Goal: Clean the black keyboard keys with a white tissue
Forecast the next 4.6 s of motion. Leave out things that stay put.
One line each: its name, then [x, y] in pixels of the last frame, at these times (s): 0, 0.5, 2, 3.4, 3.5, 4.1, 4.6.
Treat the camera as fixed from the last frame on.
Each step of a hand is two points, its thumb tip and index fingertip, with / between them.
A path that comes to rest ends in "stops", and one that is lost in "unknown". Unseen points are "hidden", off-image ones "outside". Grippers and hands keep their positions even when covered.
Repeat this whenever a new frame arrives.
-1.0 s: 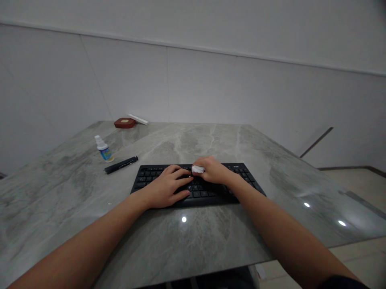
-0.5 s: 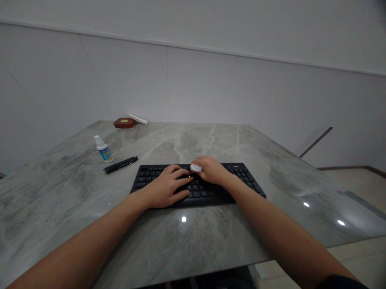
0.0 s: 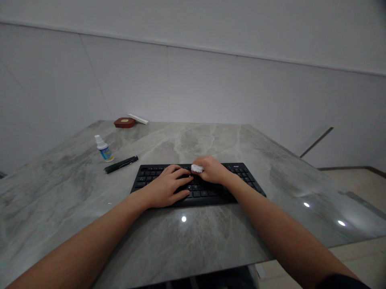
white tissue: [197, 169] [199, 168] [224, 154] [198, 167] stops
black keyboard: [197, 184] [197, 184] [191, 185] [190, 185] [191, 185] [191, 185] [187, 186]
left hand: [189, 193]/[196, 181] [189, 193]/[196, 180] [190, 206]/[199, 182] [190, 191]/[194, 174] [189, 190]/[193, 174] [191, 172]/[188, 164] [186, 168]/[185, 168]
right hand: [194, 171]/[194, 173] [196, 170]/[198, 171] [222, 159]/[223, 158] [194, 170]/[196, 170] stops

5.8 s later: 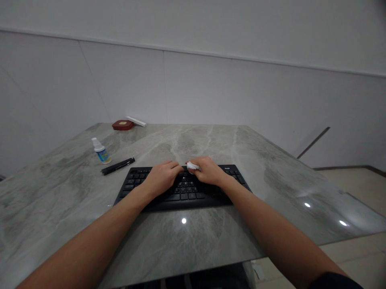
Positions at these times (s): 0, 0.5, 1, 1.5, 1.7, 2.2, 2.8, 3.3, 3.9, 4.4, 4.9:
left hand: [177, 171]/[182, 173] [185, 178]/[188, 176] [185, 178]/[189, 179] [185, 179]/[188, 180] [185, 178]/[187, 180] [185, 178]/[187, 181] [185, 178]/[187, 181] [185, 179]/[189, 180] [187, 180]/[191, 175] [185, 180]/[191, 175] [185, 179]/[188, 173]

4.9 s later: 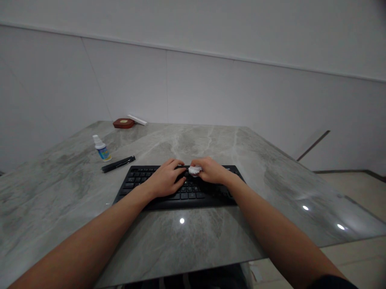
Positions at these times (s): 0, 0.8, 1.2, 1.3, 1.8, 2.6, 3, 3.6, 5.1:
left hand: [185, 178]/[189, 173] [186, 179]/[189, 173] [186, 179]/[190, 173] [186, 179]/[189, 173] [185, 178]/[188, 177] [187, 179]/[192, 180] [187, 179]/[192, 180] [187, 179]/[191, 180] [186, 179]/[189, 180]
right hand: [198, 173]/[190, 173] [193, 166]/[188, 169] [193, 166]/[189, 170] [193, 167]/[190, 170] [190, 167]/[186, 170] [194, 167]/[195, 167] [196, 170]/[194, 167] [198, 172]/[193, 172] [191, 170]/[194, 171]

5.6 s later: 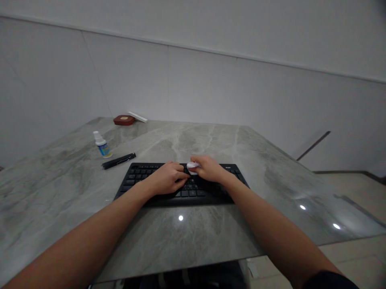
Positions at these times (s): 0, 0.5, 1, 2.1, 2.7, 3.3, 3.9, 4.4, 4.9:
white tissue: [192, 166] [194, 161] [193, 163] [185, 158] [190, 165] [198, 158] [194, 168] [192, 161] [195, 164]
left hand: [187, 179]/[189, 181] [187, 179]/[191, 179] [187, 179]/[190, 179] [184, 162]/[184, 160] [184, 166]/[193, 161] [182, 165]/[187, 160] [182, 172]/[188, 171] [187, 171]/[193, 154] [184, 173]/[188, 171]
right hand: [192, 169]/[194, 170] [195, 163]/[195, 164] [192, 166]/[193, 167] [203, 146]/[196, 146] [183, 168]/[177, 163] [194, 159]/[193, 160] [194, 171]/[190, 172] [189, 165]/[186, 154] [193, 169]/[193, 170]

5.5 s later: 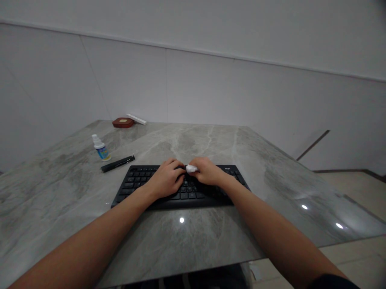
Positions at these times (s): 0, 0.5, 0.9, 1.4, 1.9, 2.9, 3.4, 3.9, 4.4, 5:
white tissue: [191, 169] [193, 169] [201, 158] [201, 157] [202, 158] [197, 165] stops
left hand: [184, 175]/[189, 174] [183, 175]/[189, 174] [189, 182]/[193, 173] [190, 183]/[193, 173] [187, 181]/[192, 177] [190, 182]/[195, 177] stops
right hand: [192, 173]/[189, 174] [198, 172]/[193, 176] [203, 162]/[200, 165] [201, 161]/[201, 164] [202, 163]/[202, 166] [196, 169]/[193, 164] [196, 170]/[196, 170] stops

